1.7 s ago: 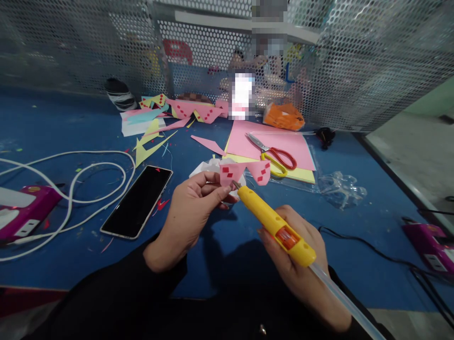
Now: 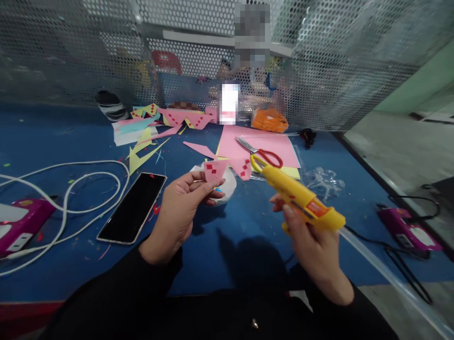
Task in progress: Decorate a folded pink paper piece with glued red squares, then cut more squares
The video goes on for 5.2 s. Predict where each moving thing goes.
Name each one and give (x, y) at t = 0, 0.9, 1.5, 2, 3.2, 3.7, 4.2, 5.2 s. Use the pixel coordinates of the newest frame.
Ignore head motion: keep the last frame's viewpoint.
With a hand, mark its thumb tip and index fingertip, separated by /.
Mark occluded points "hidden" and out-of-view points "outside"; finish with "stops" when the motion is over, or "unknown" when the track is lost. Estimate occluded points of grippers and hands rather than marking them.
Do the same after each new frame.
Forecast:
yellow hot glue gun: (302, 198) (329, 178) (333, 180) stops
folded pink paper with red squares: (228, 168) (206, 161) (197, 171) stops
left hand: (222, 180)/(215, 178) (202, 176)/(194, 172) (192, 186)/(189, 183) (192, 187)/(190, 186) (194, 182)/(191, 183) (194, 183)/(191, 184) (190, 182)/(190, 180) (195, 184)/(191, 184)
right hand: (285, 205)/(277, 200) (327, 187)/(335, 192) (230, 179)/(223, 189) (222, 183)/(221, 191) (211, 178)/(215, 186) stops

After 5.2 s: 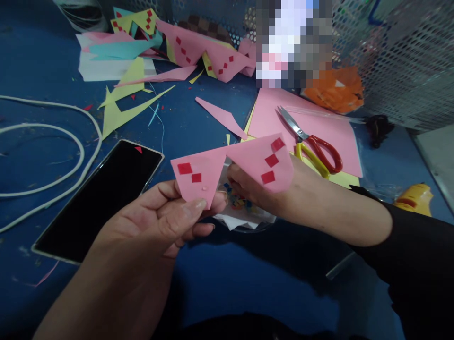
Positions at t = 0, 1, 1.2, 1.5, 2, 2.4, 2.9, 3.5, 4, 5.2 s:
folded pink paper with red squares: (230, 161) (224, 146) (301, 167) (360, 193) (360, 202) (344, 196) (360, 222) (352, 223) (347, 226) (338, 238)
small red paper square: hidden hidden hidden hidden (366, 228) (377, 234) (341, 256) (328, 254) (329, 258) (334, 253)
left hand: (219, 195)/(208, 187) (210, 186)/(194, 174) (284, 209)/(243, 187) (337, 224)/(298, 202) (329, 243)/(297, 234) (309, 229)/(303, 223) (337, 261)/(333, 253) (333, 260)/(323, 257) (330, 264)/(323, 261) (335, 256)/(326, 269)
right hand: (239, 179)/(238, 189) (314, 175)/(311, 188) (400, 235)/(382, 245) (411, 235)/(389, 235) (375, 227)/(360, 227) (393, 233)/(378, 243) (365, 258)/(355, 269) (347, 256)/(336, 257) (350, 260)/(339, 267) (349, 254)/(342, 265)

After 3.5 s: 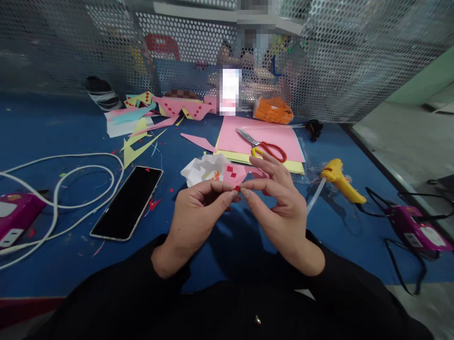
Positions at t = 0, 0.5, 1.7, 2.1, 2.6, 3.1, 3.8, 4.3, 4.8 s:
folded pink paper with red squares: (243, 173) (242, 175) (244, 183) (244, 183) (245, 183) (245, 184) (247, 187) (244, 194) (247, 192)
small red paper square: (238, 189) (239, 191) (244, 190) (240, 191) (241, 192) (241, 191) (240, 194) (240, 196) (240, 199)
left hand: (239, 191)/(237, 192) (240, 194)/(238, 194) (244, 191)/(244, 200) (243, 192)/(244, 201) (242, 191)/(243, 200) (243, 193)/(244, 202) (244, 194)/(241, 203) (250, 196)/(241, 209) (243, 185)/(245, 200)
right hand: (246, 188)/(240, 189) (247, 190)/(243, 194) (251, 189)/(248, 194) (249, 192)/(247, 196) (248, 192)/(247, 197) (248, 193)/(249, 198) (258, 182)/(255, 173) (253, 190)/(248, 182) (256, 188)/(252, 178)

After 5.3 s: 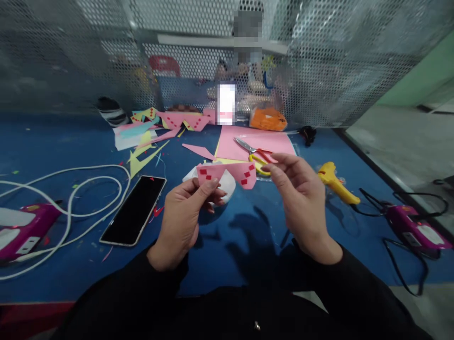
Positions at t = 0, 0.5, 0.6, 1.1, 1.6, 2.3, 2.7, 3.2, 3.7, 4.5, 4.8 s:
folded pink paper with red squares: (227, 173) (229, 167) (231, 168) (228, 176) (230, 180) (233, 175) (232, 175) (231, 171) (238, 175) (133, 105) (142, 111)
left hand: (221, 178)/(218, 187) (225, 174)/(219, 184) (221, 170)/(222, 181) (220, 174)/(215, 182) (220, 173)/(213, 185) (228, 184)/(223, 192) (228, 183)/(222, 194) (221, 176)/(219, 188) (222, 176)/(226, 166) (127, 105)/(123, 99) (138, 111)/(133, 105)
right hand: (268, 169)/(269, 158) (242, 174)/(251, 164) (244, 174)/(254, 164) (245, 177)/(252, 166) (249, 175)/(252, 167) (246, 178)/(254, 167) (246, 179)/(254, 171) (247, 175)/(253, 167) (243, 182)/(249, 171) (246, 193)/(245, 182) (244, 190)/(241, 185)

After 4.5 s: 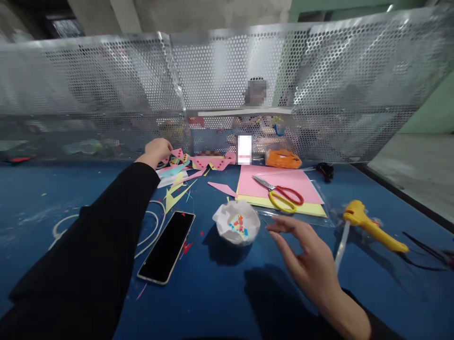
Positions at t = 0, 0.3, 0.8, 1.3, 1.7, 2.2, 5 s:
folded pink paper with red squares: (177, 154) (181, 156) (185, 159) (180, 159) (177, 157) (176, 156) (188, 161)
left hand: (174, 154)/(172, 150) (179, 157)/(176, 153) (183, 160)/(180, 155) (180, 161)/(177, 157) (178, 160)/(175, 156) (179, 158)/(177, 155) (189, 166)/(189, 162)
right hand: (275, 232)/(273, 221) (272, 229)/(269, 224) (269, 229)/(265, 225) (269, 231)/(264, 227) (268, 232)/(263, 229) (267, 233)/(262, 228) (264, 234)/(256, 236)

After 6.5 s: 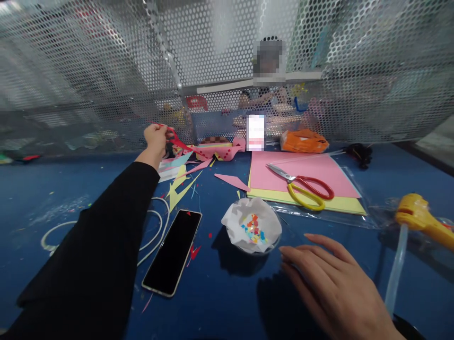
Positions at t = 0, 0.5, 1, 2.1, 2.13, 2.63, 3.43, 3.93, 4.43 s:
folded pink paper with red squares: hidden hidden hidden (271, 279) (269, 280) (193, 166) (242, 163) (189, 178) (189, 178)
long red paper cutout: (179, 144) (156, 107) (224, 208) (300, 300) (300, 305) (323, 296) (311, 278) (302, 317) (287, 332)
left hand: (171, 122)/(168, 122) (143, 76)/(143, 78) (229, 183)/(225, 189) (259, 279)/(262, 269) (261, 279)/(266, 273) (189, 172)/(187, 178) (234, 166)/(232, 167) outside outside
right hand: (296, 259)/(279, 255) (299, 264)/(290, 258) (309, 264)/(298, 250) (289, 327)/(279, 310) (289, 331)/(279, 314) (318, 305)/(305, 301) (310, 284)/(300, 289) outside/(297, 305) outside/(302, 317)

